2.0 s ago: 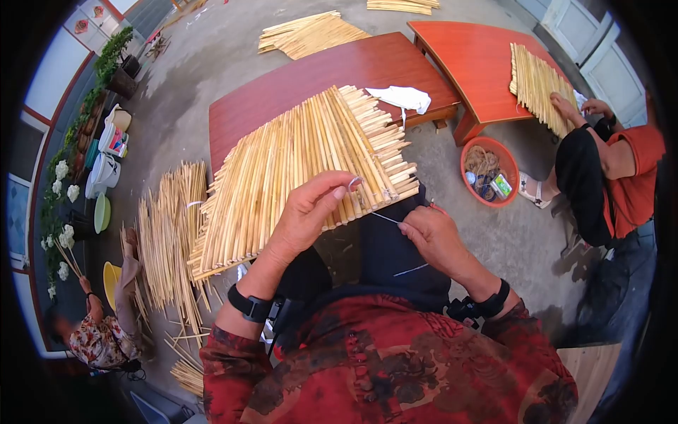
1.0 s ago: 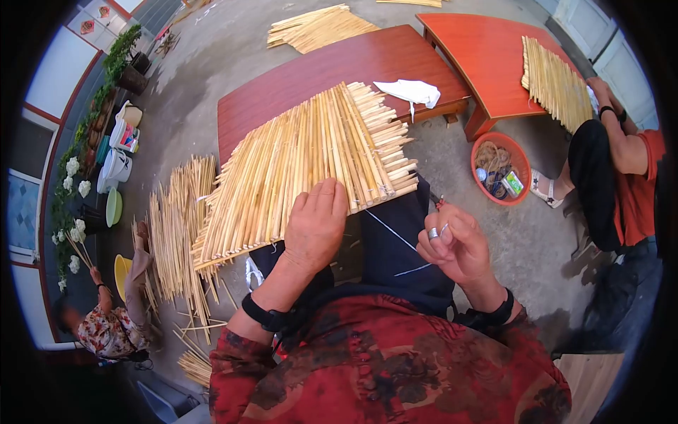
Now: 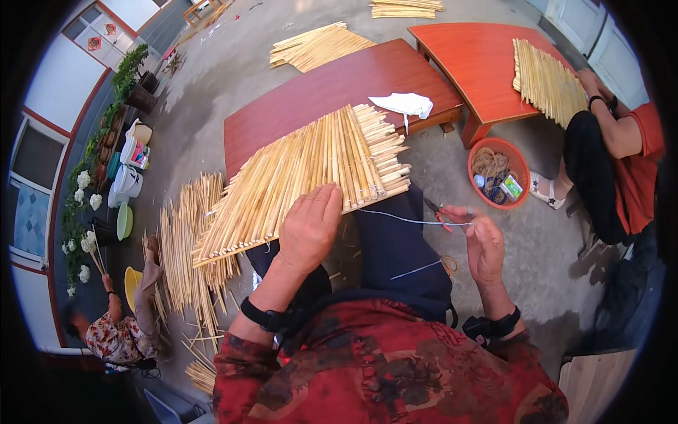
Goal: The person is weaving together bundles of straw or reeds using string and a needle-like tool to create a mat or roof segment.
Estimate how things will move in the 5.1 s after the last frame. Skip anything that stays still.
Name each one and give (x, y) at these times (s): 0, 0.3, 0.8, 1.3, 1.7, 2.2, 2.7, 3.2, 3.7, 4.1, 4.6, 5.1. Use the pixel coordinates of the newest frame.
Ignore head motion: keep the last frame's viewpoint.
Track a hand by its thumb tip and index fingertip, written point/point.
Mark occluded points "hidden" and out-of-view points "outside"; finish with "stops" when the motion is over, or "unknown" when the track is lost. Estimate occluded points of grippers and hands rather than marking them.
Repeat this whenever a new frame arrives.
woven straw mat: (302, 178) (291, 168) (280, 174) (267, 186) (239, 165) (220, 191) (243, 210) (283, 203) (300, 187) (306, 184) (307, 190) (309, 193)
white string: (411, 220) (371, 195) (385, 198) (361, 188) (339, 180) (317, 206) (294, 234) (331, 217) (361, 204) (369, 205) (366, 208) hidden
thin metal needle: (415, 270) (415, 270) hidden hidden hidden (196, 204) (212, 189) (259, 166) (287, 149) (296, 149) (301, 157) (303, 162)
left hand: (331, 206)/(336, 180) (303, 163)/(306, 132) (320, 207)/(311, 184) (314, 226)/(313, 206) (276, 173)/(256, 146) (175, 188)/(170, 173) (217, 196)/(210, 187) (259, 182)/(255, 171) (282, 161)/(280, 151) (286, 166)/(285, 151) (286, 177)/(283, 156) (289, 181)/(285, 163)
right hand: (485, 218)/(474, 228) (475, 214)/(474, 196) (393, 281)/(395, 278) (386, 270)/(386, 265) (358, 227)/(354, 216) (219, 203)/(205, 194) (235, 191)/(219, 182) (281, 175)/(269, 163) (308, 157)/(295, 146) (320, 160)/(306, 149) (324, 168)/(309, 158) (327, 174)/(312, 161)

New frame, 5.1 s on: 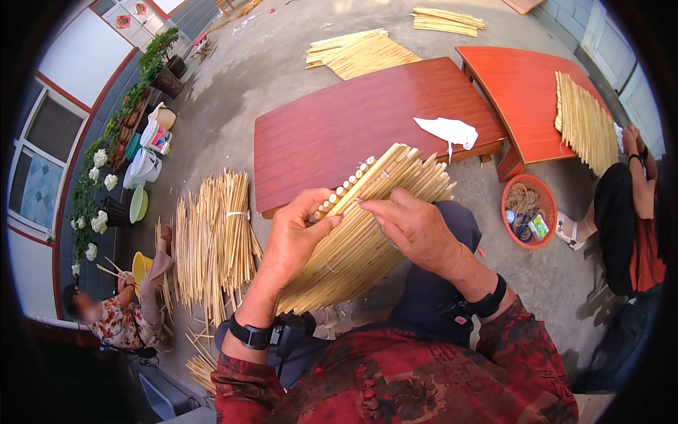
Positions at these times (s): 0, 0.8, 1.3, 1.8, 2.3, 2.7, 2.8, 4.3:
woven straw mat: (358, 235) (360, 240) (408, 262) (408, 242) (387, 229) (380, 226) (379, 226) (385, 232)
white string: hidden hidden (441, 294) (439, 277) (429, 261) (429, 265) (430, 266) (436, 269)
thin metal needle: (357, 202) (360, 209) (441, 282) (443, 258) (403, 216) (386, 198) (386, 198) (388, 205)
left hand: (337, 219)/(334, 198) (338, 229)/(336, 206) (398, 317)/(410, 273) (400, 290)/(412, 244) (359, 240)/(363, 202) (349, 231)/(352, 192) (348, 230)/(351, 191) (354, 236)/(359, 194)
right hand: (381, 219)/(367, 204) (384, 226)/(370, 212) (459, 299)/(449, 285) (461, 267)/(452, 252) (425, 235)/(418, 222) (405, 219)/(396, 202) (406, 217)/(397, 199) (410, 225)/(399, 205)

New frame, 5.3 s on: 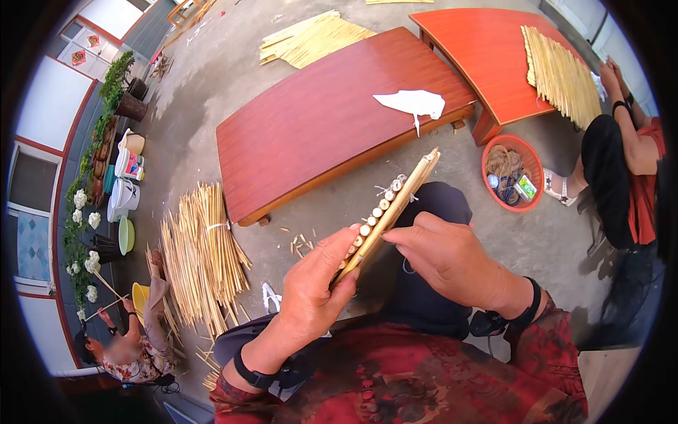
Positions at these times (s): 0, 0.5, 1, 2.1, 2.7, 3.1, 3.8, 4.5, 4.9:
woven straw mat: (373, 231) (373, 246) (371, 235) (394, 225) (396, 222) (393, 216) (364, 240) (379, 225) (394, 214)
white string: (407, 266) (458, 282) (434, 262) (424, 262) (422, 261) (413, 260) (430, 262) stops
thin metal needle: hidden hidden (437, 249) (425, 244) (421, 241) hidden hidden hidden hidden
left hand: (352, 273)/(355, 229) (402, 312)/(408, 255) (382, 292)/(401, 239) (381, 286)/(401, 238) (384, 284)/(403, 237) (381, 278)/(387, 225) (390, 287)/(393, 239) (385, 273)/(398, 227) (388, 267)/(399, 222)
right hand: (409, 253)/(392, 235) (466, 283)/(455, 270) (466, 264)/(448, 245) (450, 256)/(438, 243) (437, 250)/(430, 241) (425, 240)/(421, 229) (446, 252)/(436, 240) (427, 234)/(426, 230) (432, 224)/(435, 218)

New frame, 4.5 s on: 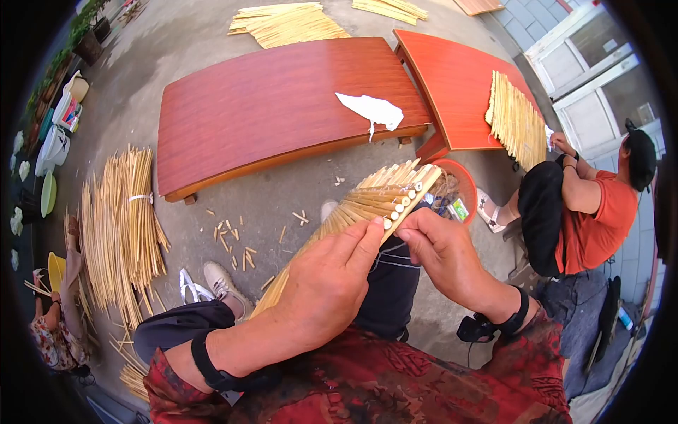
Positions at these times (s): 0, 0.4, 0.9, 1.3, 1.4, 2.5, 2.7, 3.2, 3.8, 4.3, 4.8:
woven straw mat: (355, 217) (375, 208) (386, 207) (386, 205) (385, 204) (377, 210) (378, 207) (373, 205) (273, 254) (251, 214) (204, 201)
white string: (395, 258) (390, 254) (386, 252) (380, 250) (384, 252) (387, 252) (386, 252) (384, 254) (378, 260) (378, 282) (376, 290)
thin metal needle: hidden hidden (400, 221) (394, 219) (394, 219) (395, 224) (394, 223) (351, 204) (310, 189) (243, 216) (274, 279)
left hand: (353, 268)/(379, 221) (358, 262)/(382, 216) (362, 255)/(381, 212) (358, 256)/(375, 212) (361, 256)/(377, 214) (357, 255)/(375, 215) (355, 253)/(374, 213) (356, 254)/(376, 214) (290, 247)/(327, 208) (255, 319)/(297, 290) (246, 331)/(273, 306)
right hand: (402, 233)/(399, 229) (405, 224)/(404, 219) (409, 224)/(418, 194) (405, 226)/(430, 180) (408, 227)/(429, 174) (404, 231)/(389, 190) (402, 234)/(389, 198) (398, 223)/(381, 195) (477, 165)/(430, 205) (432, 136)/(384, 135) (407, 154)/(369, 139)

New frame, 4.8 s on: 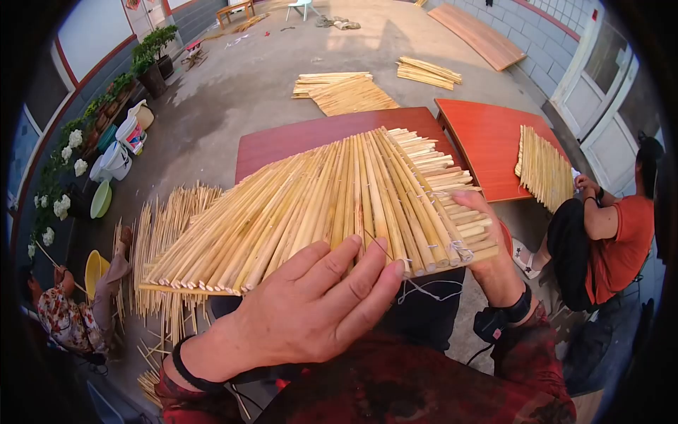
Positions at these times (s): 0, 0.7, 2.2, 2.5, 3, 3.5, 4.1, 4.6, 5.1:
woven straw mat: (323, 212) (299, 221) (319, 207) (314, 206) (301, 198) (292, 194) (297, 195) (288, 198) (288, 198)
white string: (426, 289) hidden (384, 314) stops
red-handled pliers: hidden hidden hidden (428, 282) (428, 282) (420, 283) (470, 266) (361, 275) (345, 281)
left hand: (349, 284)/(375, 257) (296, 277)/(304, 276) (295, 270)/(293, 268) (281, 269)/(281, 266) (280, 262)/(283, 259) (296, 258)/(298, 256) (305, 262)/(309, 261) (336, 298)/(347, 289) (336, 286)/(345, 285)
right hand: (444, 193)/(421, 187) (375, 243)/(368, 243) (496, 207)/(491, 211) (442, 297)/(443, 295) (431, 305)/(435, 298) (425, 298)/(430, 295) (472, 276)/(473, 274) (362, 285)/(364, 280) (348, 279)/(350, 275)

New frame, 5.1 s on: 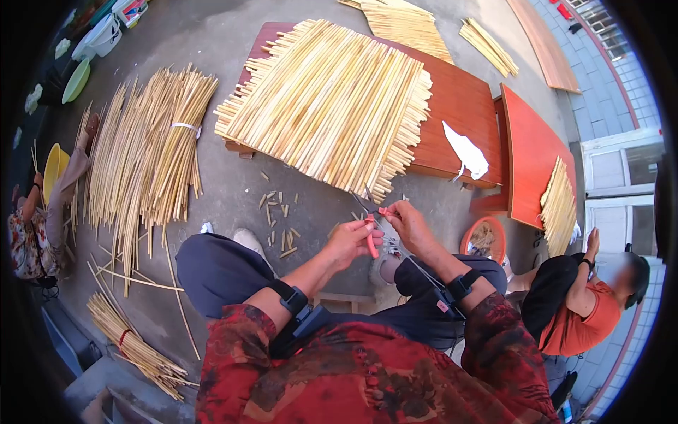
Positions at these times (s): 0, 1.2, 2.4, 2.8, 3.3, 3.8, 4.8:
woven straw mat: (328, 106) (328, 106) (328, 106) (328, 106) (327, 100) (323, 92) (340, 102)
red-handled pliers: (373, 220) (368, 212) (366, 203) (367, 200) (366, 194) (344, 160) (468, 238)
left hand: (371, 223)/(377, 225) (375, 219)/(378, 219) (368, 216)/(375, 217) (319, 177)/(324, 181) (324, 170)/(324, 173) (326, 173)/(327, 174) (333, 183)/(339, 168)

